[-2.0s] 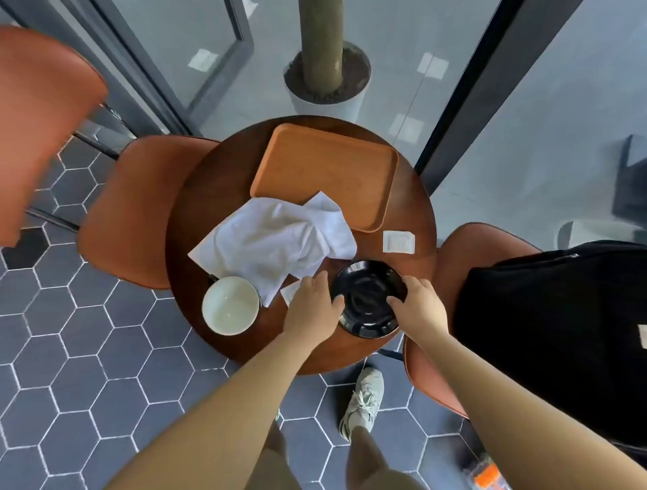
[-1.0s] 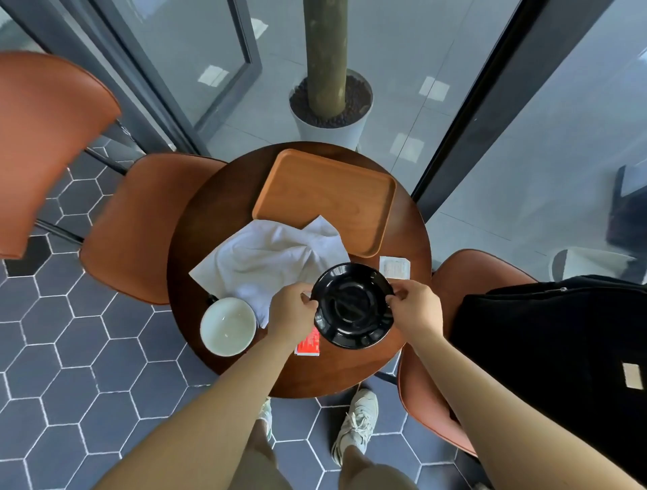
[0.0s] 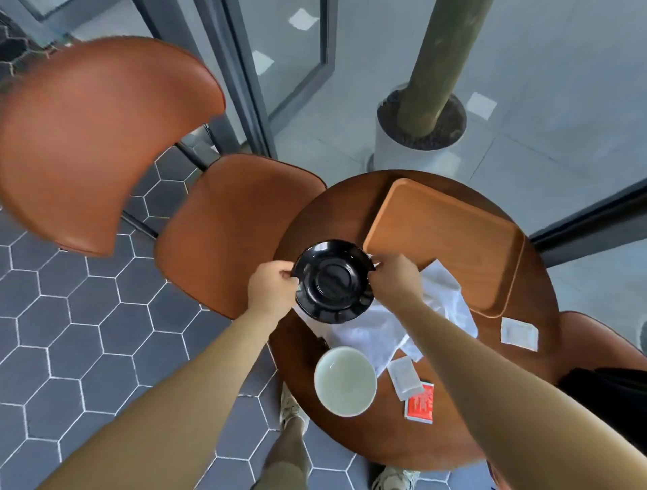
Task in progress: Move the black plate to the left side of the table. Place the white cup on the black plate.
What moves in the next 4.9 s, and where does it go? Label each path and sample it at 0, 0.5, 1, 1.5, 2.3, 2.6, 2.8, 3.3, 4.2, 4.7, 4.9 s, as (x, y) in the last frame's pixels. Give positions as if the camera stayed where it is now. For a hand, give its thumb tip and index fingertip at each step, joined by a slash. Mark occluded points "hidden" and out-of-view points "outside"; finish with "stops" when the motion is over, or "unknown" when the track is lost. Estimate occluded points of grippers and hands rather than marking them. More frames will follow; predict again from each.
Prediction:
black plate: (334, 281) (315, 243) (314, 236) (313, 236) (318, 247) stops
white cup with black exterior: (345, 381) (345, 381) (345, 381) (345, 381) (345, 381) (344, 379) (346, 380) (311, 326) (315, 224) (317, 228) (314, 232)
left hand: (291, 283)/(305, 277) (275, 250)/(287, 251) (276, 248)/(280, 252) (282, 246)/(292, 238) (312, 348)/(322, 326) (315, 349)/(326, 334) (313, 362)/(315, 357) (280, 339)/(283, 337) (296, 237)/(298, 234) (302, 247)/(302, 253) (300, 257)/(296, 253)
right hand: (380, 276)/(369, 262) (360, 241)/(349, 237) (353, 235)/(347, 230) (355, 241)/(349, 232) (378, 364)/(380, 357) (363, 387)/(365, 368) (374, 372)/(369, 352) (355, 301)/(359, 287) (343, 331)/(359, 301) stops

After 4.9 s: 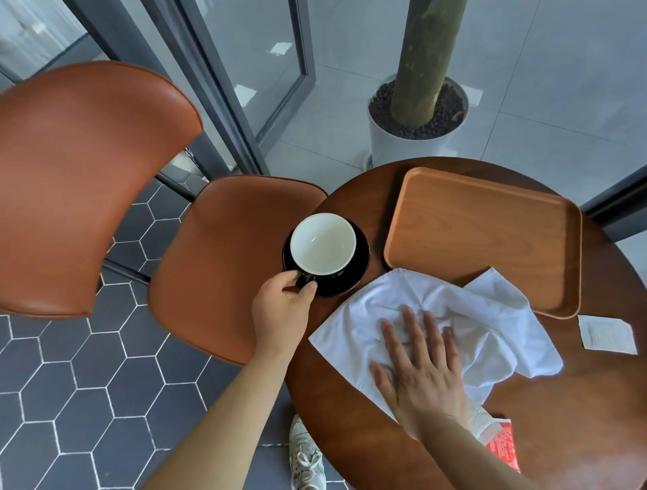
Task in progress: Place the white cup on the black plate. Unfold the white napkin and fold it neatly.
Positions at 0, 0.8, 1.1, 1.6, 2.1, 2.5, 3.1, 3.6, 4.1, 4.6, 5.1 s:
white cloth napkin: (433, 329) (433, 329) (433, 329) (433, 329) (433, 329) (433, 329) (483, 346) (472, 347) (483, 353) (486, 352) (459, 333)
left hand: (310, 281)/(304, 276) (318, 287)/(311, 283) (312, 287)/(306, 281) (307, 287)/(299, 276) (337, 359)/(329, 332) (344, 347)/(323, 311) (339, 336)/(342, 336) (339, 362)/(341, 361) (440, 299)/(418, 283) (392, 288)/(392, 296) (369, 359)/(356, 320)
right hand: (377, 366)/(391, 322) (379, 365)/(392, 323) (378, 364)/(391, 322) (378, 364)/(391, 322) (376, 360)/(387, 319) (532, 345)/(545, 320) outside (584, 312)/(592, 286) outside outside (637, 362)/outside

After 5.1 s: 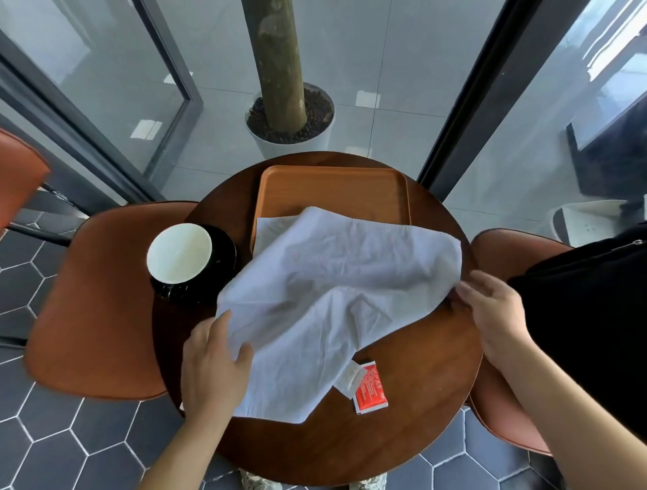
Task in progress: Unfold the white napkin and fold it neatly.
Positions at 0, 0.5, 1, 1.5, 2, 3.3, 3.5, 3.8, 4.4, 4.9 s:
white cloth napkin: (323, 301) (315, 292) (295, 306) (299, 310) (323, 331) (341, 330) (340, 324) (360, 309) stops
left hand: (245, 348)/(228, 316) (272, 362)/(255, 322) (273, 361)/(251, 323) (272, 365)/(252, 325) (274, 365)/(251, 322) (286, 305)/(273, 274) (288, 306)/(276, 279) (308, 319)/(294, 289) (308, 276)/(292, 238) (305, 321)/(290, 285)
right hand: (455, 284)/(469, 272) (437, 238)/(419, 242) (373, 306)/(358, 270) (389, 304)/(384, 307) (423, 348)/(427, 331) (403, 218)/(404, 226) (417, 197)/(416, 201) (468, 194)/(454, 183) (385, 272)/(388, 236) (399, 306)/(403, 272)

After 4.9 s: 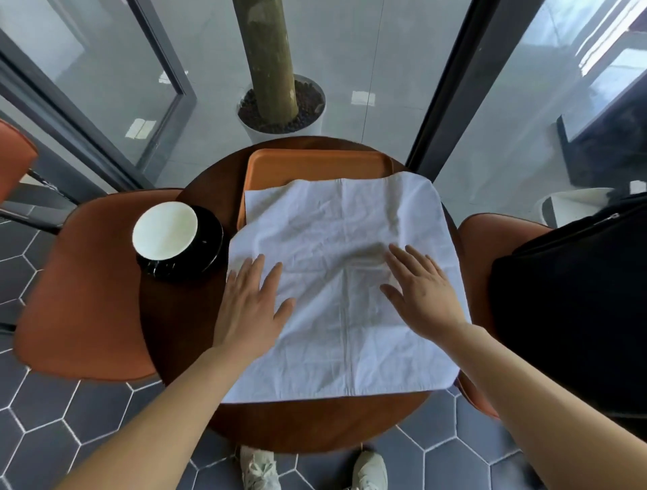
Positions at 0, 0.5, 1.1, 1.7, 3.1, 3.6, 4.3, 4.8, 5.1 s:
white cloth napkin: (342, 286) (345, 284) (347, 288) (345, 298) (341, 331) (338, 300) (341, 290) (335, 291) (327, 290)
left hand: (291, 298)/(277, 263) (235, 376)/(221, 350) (231, 369)/(222, 370) (209, 408)/(227, 391) (181, 327)/(184, 328) (200, 260)/(203, 258) (277, 314)/(262, 283) (280, 335)/(252, 295) (275, 337)/(244, 299)
right hand: (383, 282)/(387, 250) (447, 351)/(458, 320) (470, 360)/(488, 328) (482, 374)/(474, 342) (498, 317)/(494, 318) (457, 238)/(456, 249) (437, 222)/(440, 230) (428, 221)/(438, 225) (403, 273)/(413, 247)

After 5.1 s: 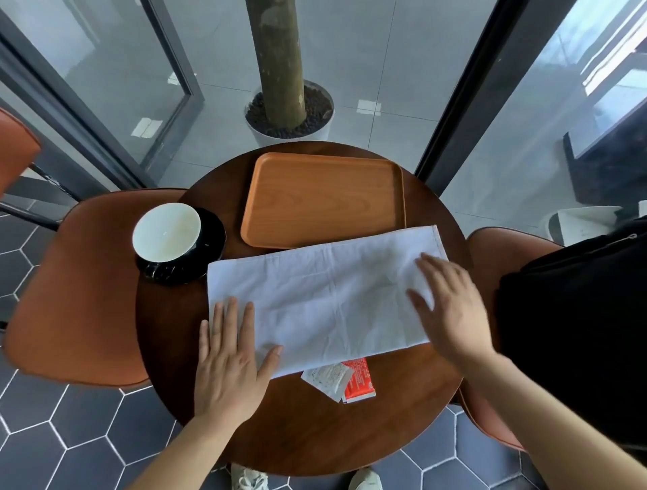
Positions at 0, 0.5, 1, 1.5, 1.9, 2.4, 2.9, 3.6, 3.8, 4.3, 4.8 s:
white cloth napkin: (332, 300) (338, 301) (339, 303) (340, 306) (339, 305) (331, 320) (366, 312) (366, 297) (384, 299) (396, 300) (383, 296)
left hand: (276, 347)/(245, 305) (272, 350)/(234, 309) (234, 355)/(191, 349) (220, 372)/(211, 379) (217, 382)/(212, 381) (193, 380)/(193, 367) (275, 349)/(281, 332) (419, 327)/(418, 307) (465, 324)/(454, 302) (477, 336)/(465, 317) (418, 364)/(386, 315)
right hand: (411, 286)/(422, 259) (394, 330)/(411, 286) (394, 330)/(411, 286) (395, 329)/(410, 287) (395, 328)/(410, 287) (379, 334)/(391, 302) (215, 293)/(258, 299) (363, 246)/(388, 255) (398, 243)/(406, 260) (432, 254)/(443, 268) (412, 306)/(420, 270)

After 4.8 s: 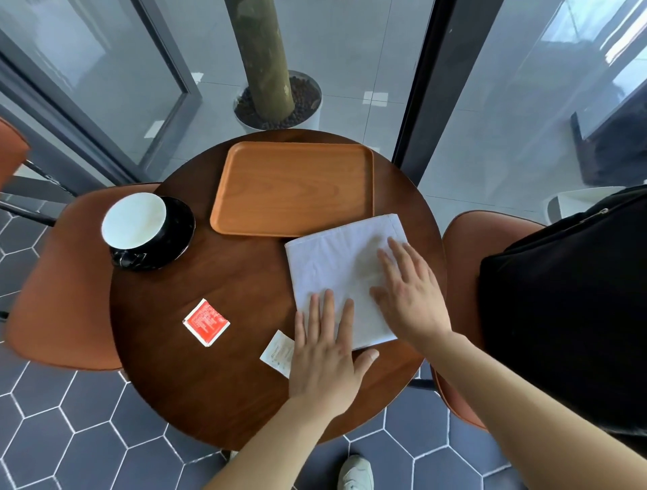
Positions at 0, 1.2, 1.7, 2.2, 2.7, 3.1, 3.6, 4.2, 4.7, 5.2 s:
white cloth napkin: (346, 279) (348, 281) (308, 311) (285, 315) (294, 309) (312, 304) (297, 305) (295, 307) (289, 308) (286, 305)
left hand: (376, 345)/(349, 298) (328, 341)/(318, 339) (245, 368)/(251, 354) (224, 327)/(224, 311) (231, 288)/(234, 277) (273, 311)/(270, 286) (295, 325)/(274, 284) (245, 336)/(225, 324) (248, 329)/(245, 337) (247, 320)/(251, 329)
right hand: (376, 288)/(386, 253) (416, 329)/(409, 315) (378, 340)/(369, 330) (341, 292)/(343, 287) (333, 269)/(337, 267) (335, 261)/(341, 254) (311, 305)/(321, 266) (308, 302)/(318, 262) (282, 290)/(291, 253) (285, 279)/(277, 266)

